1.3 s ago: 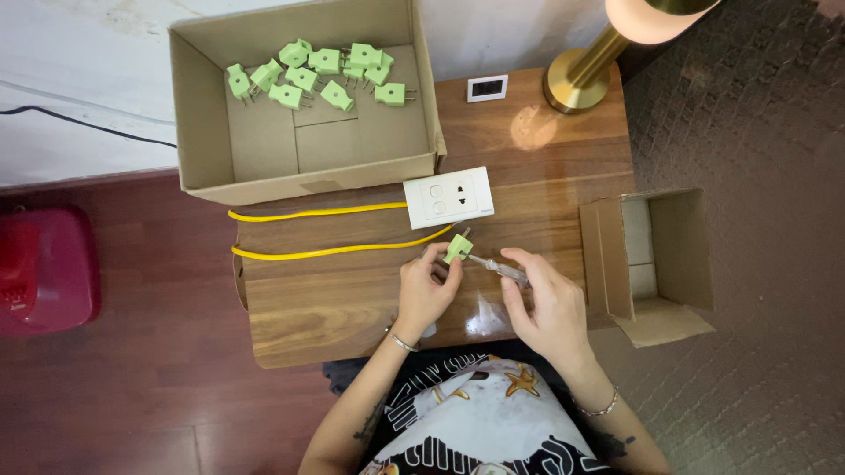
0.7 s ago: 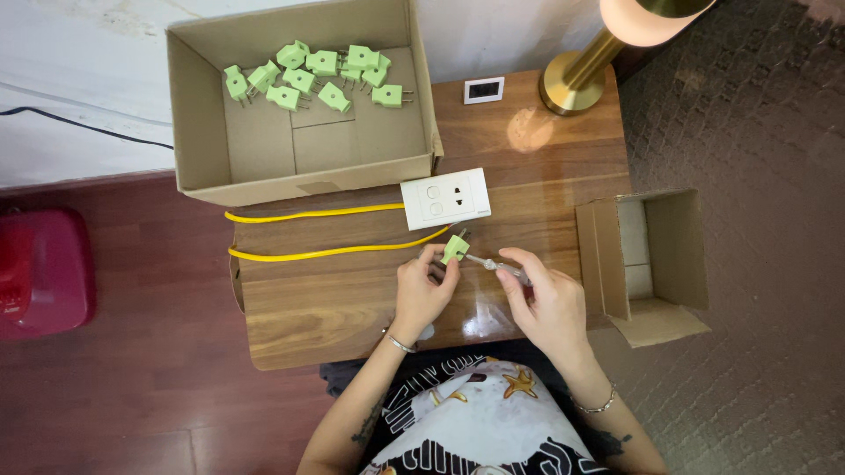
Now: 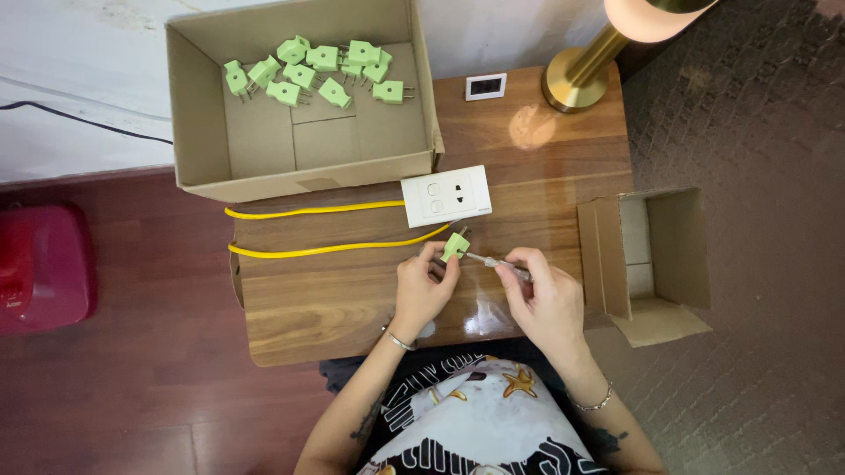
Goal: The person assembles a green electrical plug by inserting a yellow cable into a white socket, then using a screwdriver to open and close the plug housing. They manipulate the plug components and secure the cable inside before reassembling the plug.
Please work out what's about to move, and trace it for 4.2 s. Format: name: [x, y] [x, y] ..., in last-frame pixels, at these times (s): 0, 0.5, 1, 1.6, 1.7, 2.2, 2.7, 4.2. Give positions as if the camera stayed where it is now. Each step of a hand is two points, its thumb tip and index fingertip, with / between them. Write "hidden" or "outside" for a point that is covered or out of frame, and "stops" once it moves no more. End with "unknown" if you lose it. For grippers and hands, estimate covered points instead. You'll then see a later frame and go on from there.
clear-handled screwdriver: [499, 265] [498, 267] [495, 266] [494, 270] [492, 271] stops
right hand: [500, 271]/[508, 262] [506, 276]/[505, 260] [496, 279]/[502, 261] [494, 284]/[497, 263] [496, 283]/[497, 270] [486, 284]/[495, 283] [490, 289]/[490, 283] [494, 287]/[495, 280]

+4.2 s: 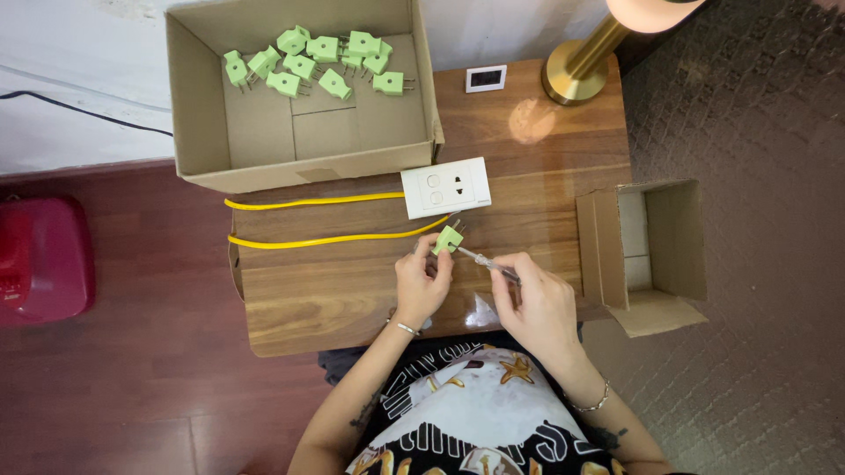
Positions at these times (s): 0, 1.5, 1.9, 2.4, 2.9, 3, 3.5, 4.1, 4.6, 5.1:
clear-handled screwdriver: [488, 264] [488, 265] [485, 264] [486, 262] [491, 263] [490, 263] [487, 263] [488, 261] [497, 260] [529, 232]
right hand: [494, 276]/[495, 269] [493, 281]/[497, 269] [488, 275]/[496, 268] [486, 268]/[500, 271] [494, 277]/[495, 261] [495, 277]/[494, 264] [490, 275]/[492, 268] [488, 267]/[496, 266] [497, 264]/[502, 261] [532, 241]/[541, 236]

